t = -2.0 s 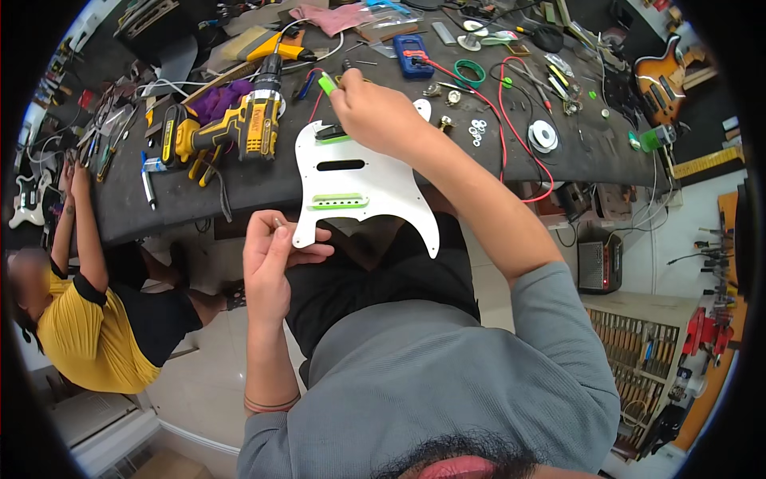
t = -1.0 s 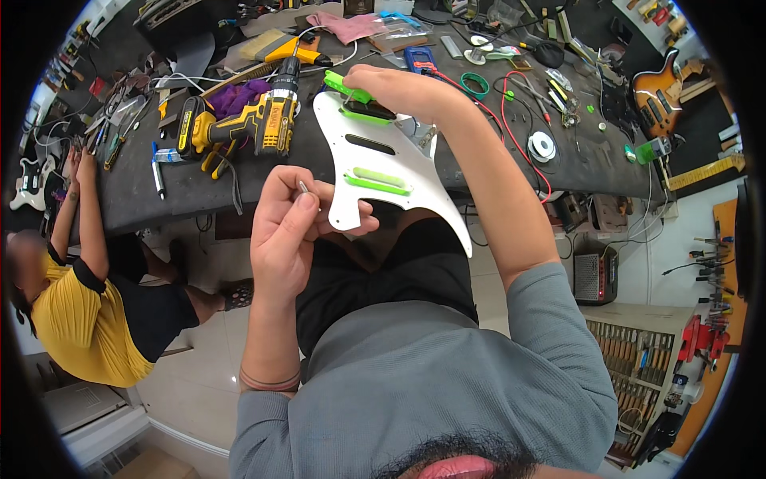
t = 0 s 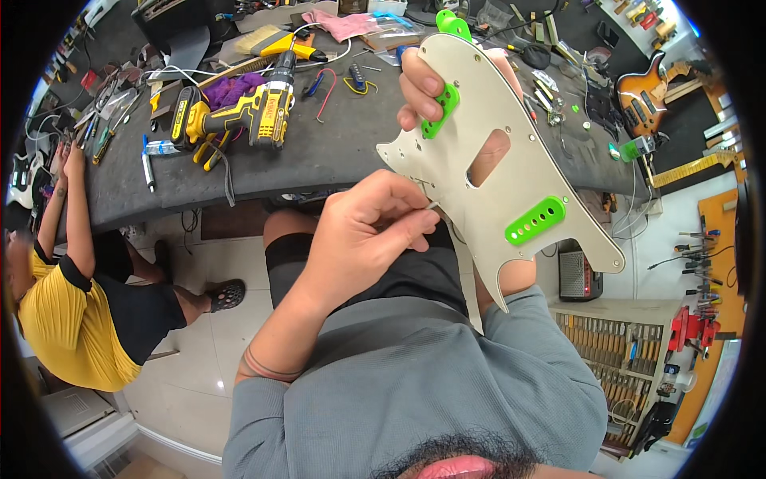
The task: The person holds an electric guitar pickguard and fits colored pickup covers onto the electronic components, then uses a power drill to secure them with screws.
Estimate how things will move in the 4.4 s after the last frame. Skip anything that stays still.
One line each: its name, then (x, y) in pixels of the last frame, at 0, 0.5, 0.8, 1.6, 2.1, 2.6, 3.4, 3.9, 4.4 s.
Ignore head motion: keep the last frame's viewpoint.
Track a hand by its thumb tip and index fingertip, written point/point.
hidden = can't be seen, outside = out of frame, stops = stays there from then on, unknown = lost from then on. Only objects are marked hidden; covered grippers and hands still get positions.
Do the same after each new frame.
white guitar pickguard: (485, 180) (481, 188) (470, 198) (459, 271) (449, 281) (441, 286) (430, 298) (410, 304) (390, 312)
green pickup cover: (454, 26) (434, 47) (419, 78) (405, 206) (392, 224) (377, 234) (363, 242) (399, 222) (411, 285)
long silver screw: (431, 206) (446, 206) (443, 210) (442, 276) (435, 270) (426, 268) (414, 275) (380, 288) (356, 293)
left hand: (430, 215)/(421, 208) (446, 218)/(434, 211) (438, 220)/(427, 209) (435, 285)/(434, 272) (430, 279)/(431, 273) (413, 291)/(417, 282) (396, 292)/(399, 278) (364, 296)/(367, 289) (345, 310)/(344, 298)
right hand: (484, 47)/(439, 79) (456, 60)/(430, 90) (441, 76)/(401, 106) (412, 195)/(399, 222) (398, 213)/(381, 237) (382, 226)/(366, 245) (368, 230)/(354, 242) (408, 220)/(392, 223) (403, 304)/(397, 300)

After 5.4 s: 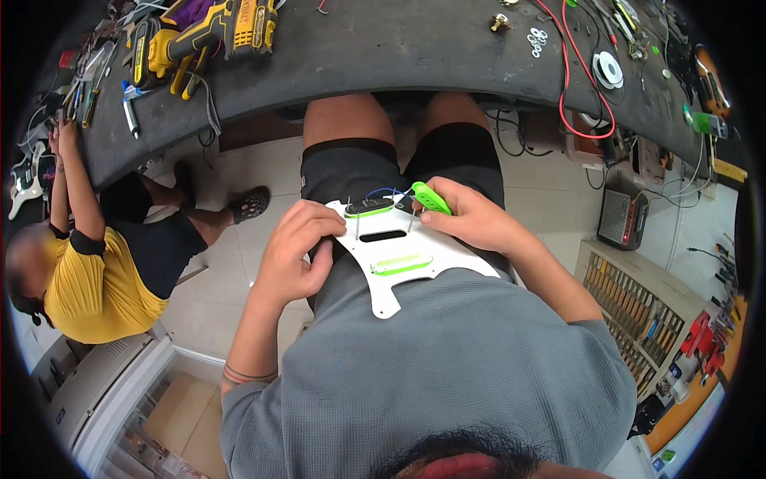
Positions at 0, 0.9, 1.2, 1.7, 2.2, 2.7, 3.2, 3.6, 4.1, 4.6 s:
green pickup cover: (431, 199) (433, 188) (439, 175) (477, 126) (456, 107) (467, 121) (460, 130) (493, 86) (491, 26) (445, 62)
blue and black pickup with red wire: outside outside outside outside outside outside outside outside (352, 76) (383, 84)
left hand: (326, 244)/(336, 232) outside outside outside outside outside outside outside (328, 75)/(350, 17) (369, 100)/(360, 39)
right hand: (420, 218)/(417, 209) (435, 202)/(427, 203) (448, 187)/(438, 189) (469, 138)/(469, 131) (469, 102)/(439, 105) (481, 115)/(449, 118) (470, 136)/(454, 131) (494, 104)/(488, 79) (505, 37)/(488, 13) (466, 67)/(437, 53)

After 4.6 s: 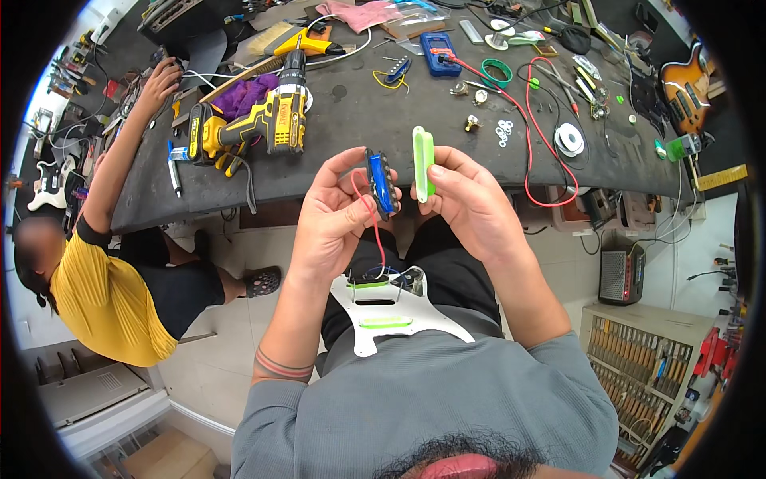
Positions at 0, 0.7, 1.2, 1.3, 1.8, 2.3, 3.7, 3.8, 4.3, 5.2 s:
green pickup cover: (423, 164) (379, 177) (366, 186) (367, 188) (368, 202) (377, 205) (379, 207) (381, 207) (447, 175) (473, 199)
blue and black pickup with red wire: (379, 183) (365, 180) (358, 192) (359, 194) (360, 206) (368, 210) (370, 211) (371, 211) (370, 198) (390, 216)
left hand: (369, 195)/(365, 148) (371, 197)/(357, 158) (360, 204)/(348, 170) (360, 207)/(348, 171) (360, 215)/(349, 171) (368, 215)/(364, 177) (370, 220)/(368, 180) (370, 219)/(369, 179) (356, 213)/(352, 174) (379, 234)/(376, 186)
right hand: (436, 167)/(418, 157) (387, 198)/(390, 175) (373, 206)/(380, 182) (372, 207)/(379, 183) (373, 227)/(360, 170) (391, 239)/(378, 179) (389, 245)/(380, 175) (389, 246)/(380, 175) (465, 187)/(427, 145) (432, 205)/(437, 188)

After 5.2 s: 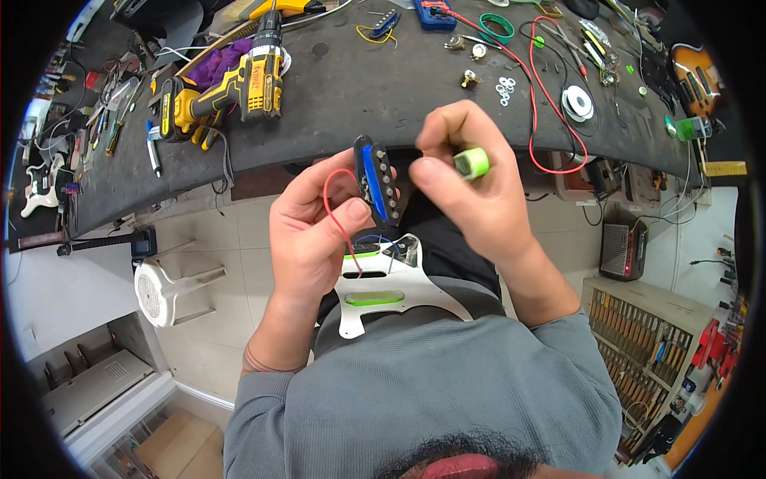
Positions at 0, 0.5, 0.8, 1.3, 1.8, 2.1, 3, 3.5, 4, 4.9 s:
green pickup cover: (472, 163) (460, 190) (463, 191) (502, 153) (450, 186) (485, 169) (425, 174) (400, 176) (374, 173) (373, 181)
blue and black pickup with red wire: (376, 182) (385, 181) (386, 191) (346, 177) (339, 188) (404, 300) (359, 195) (384, 178) (362, 180) (362, 189)
left hand: (361, 203)/(358, 148) (379, 210)/(363, 156) (371, 214)/(363, 159) (317, 190)/(341, 141) (307, 198)/(329, 148) (376, 327)/(394, 256) (330, 206)/(351, 153) (380, 208)/(360, 153) (357, 189)/(355, 143) (354, 192)/(359, 157)
right hand: (422, 170)/(428, 150) (407, 172)/(416, 165) (422, 175)/(430, 170) (489, 168)/(492, 142) (474, 181)/(438, 151) (504, 160)/(463, 136) (449, 189)/(427, 170) (409, 201)/(400, 171) (388, 220)/(378, 139) (388, 221)/(381, 154)

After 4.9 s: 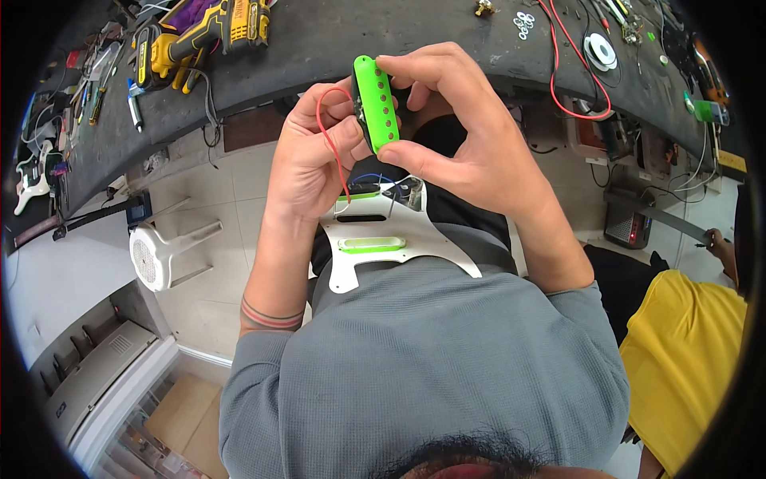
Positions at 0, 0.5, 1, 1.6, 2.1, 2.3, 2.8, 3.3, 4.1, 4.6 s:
green pickup cover: (376, 104) (375, 106) (373, 102) (357, 106) (313, 110) (315, 102) (300, 96) (317, 102) (323, 107) (326, 106)
blue and black pickup with red wire: (363, 113) (363, 106) (361, 101) (345, 108) (302, 112) (307, 107) (291, 99) (308, 106) (313, 111) (315, 109)
left hand: (353, 117)/(359, 79) (352, 124)/(350, 105) (354, 134)/(351, 110) (341, 132)/(338, 101) (308, 137)/(298, 111) (308, 131)/(298, 108) (294, 123)/(287, 98) (314, 129)/(305, 104) (317, 134)/(310, 110) (319, 131)/(312, 112)
right hand: (394, 150)/(386, 70) (380, 152)/(389, 79) (375, 146)/(392, 79) (395, 135)/(394, 78) (560, 12)/(556, 6) (544, 9)/(539, 5) (524, 6)/(523, 1) (552, 9)/(550, 6) (401, 181)/(396, 183) (401, 182)/(395, 184)

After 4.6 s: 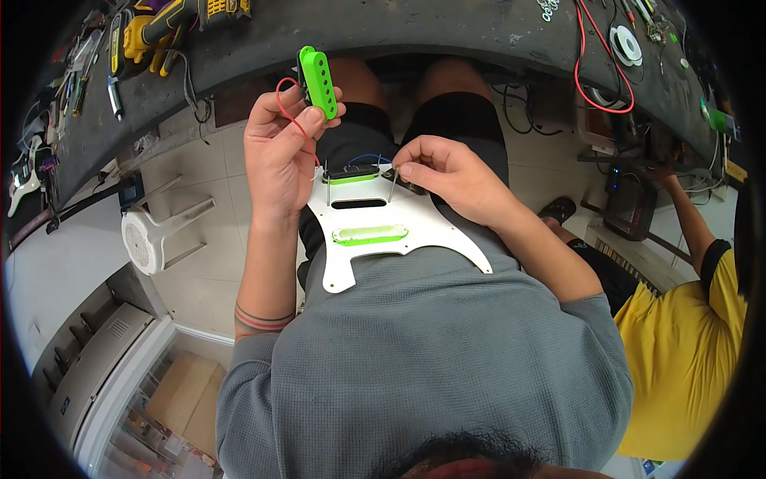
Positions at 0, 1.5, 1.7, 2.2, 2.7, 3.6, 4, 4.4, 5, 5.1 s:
green pickup cover: (318, 83) hidden (298, 80) (333, 91) (368, 151) (379, 168) (372, 178) (370, 185) (371, 193) (371, 193)
blue and black pickup with red wire: (306, 86) hidden (286, 86) (321, 90) (364, 144) (378, 160) (372, 168) (370, 175) (370, 183) (370, 183)
right hand: (402, 167)/(395, 168) (351, 173)/(344, 168) (345, 182)/(340, 177) (357, 180)/(345, 160) (399, 143)/(391, 131) (409, 162)/(400, 146) (406, 173)/(399, 160) (404, 184)/(400, 173) (402, 192)/(401, 182) (403, 191)/(402, 181)

